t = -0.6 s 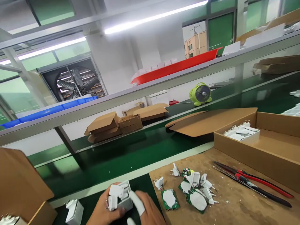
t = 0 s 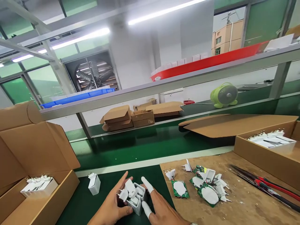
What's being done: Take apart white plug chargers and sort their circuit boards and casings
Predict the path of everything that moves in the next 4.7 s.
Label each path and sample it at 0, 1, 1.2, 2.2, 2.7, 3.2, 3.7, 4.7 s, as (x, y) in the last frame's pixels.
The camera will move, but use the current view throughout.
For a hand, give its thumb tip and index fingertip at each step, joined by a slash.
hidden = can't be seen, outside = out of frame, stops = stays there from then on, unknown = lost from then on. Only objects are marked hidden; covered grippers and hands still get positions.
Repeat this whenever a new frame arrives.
white plug charger: (94, 184) (94, 184) (94, 184) (103, 180) (143, 165) (150, 170) (151, 173) (151, 176)
bunch of white charger casings and plugs: (133, 196) (134, 157) (130, 156) (102, 153) stops
left hand: (134, 210)/(128, 173) (138, 162)/(134, 158) unknown
right hand: (147, 208)/(142, 179) (152, 206)/(148, 175) (151, 197)/(146, 177) (154, 210)/(147, 204) unknown

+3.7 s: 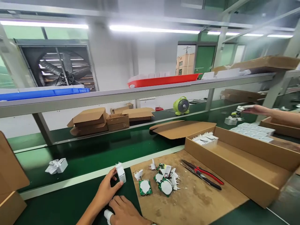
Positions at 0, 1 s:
left hand: (120, 181)/(116, 167) outside
right hand: (109, 220)/(110, 217) (150, 196)/(146, 186)

